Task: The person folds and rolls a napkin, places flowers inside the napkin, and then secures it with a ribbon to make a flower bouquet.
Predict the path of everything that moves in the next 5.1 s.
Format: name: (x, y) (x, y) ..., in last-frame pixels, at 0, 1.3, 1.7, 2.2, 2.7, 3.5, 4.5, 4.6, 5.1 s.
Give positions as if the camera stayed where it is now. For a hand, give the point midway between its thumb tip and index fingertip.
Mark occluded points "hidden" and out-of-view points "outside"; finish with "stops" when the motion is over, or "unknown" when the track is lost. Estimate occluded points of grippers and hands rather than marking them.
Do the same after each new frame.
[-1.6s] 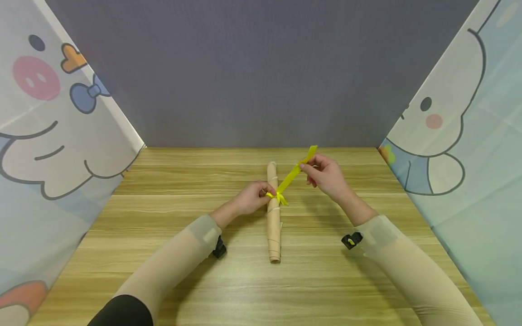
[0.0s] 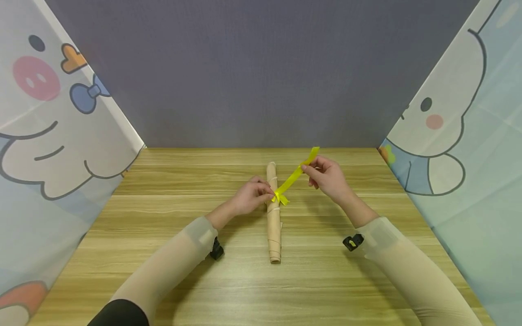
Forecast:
yellow ribbon: (286, 186) (285, 188) (286, 190) (286, 190) (288, 194) (288, 195) (288, 200) (287, 200) (286, 195)
left hand: (272, 199) (257, 193) (253, 196) (251, 196) (248, 199) (242, 204) stops
right hand: (304, 168) (315, 174) (319, 180) (320, 180) (325, 185) (328, 186) (326, 181) (324, 183) (326, 189)

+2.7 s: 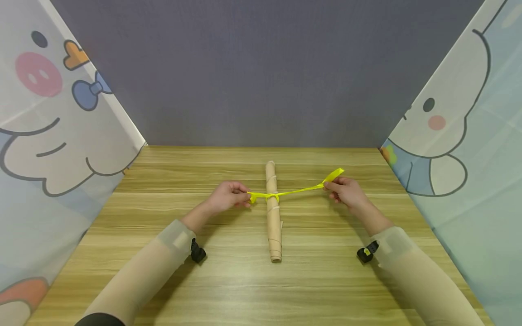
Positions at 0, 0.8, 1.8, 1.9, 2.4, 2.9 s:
left hand: (249, 198) (243, 203) stops

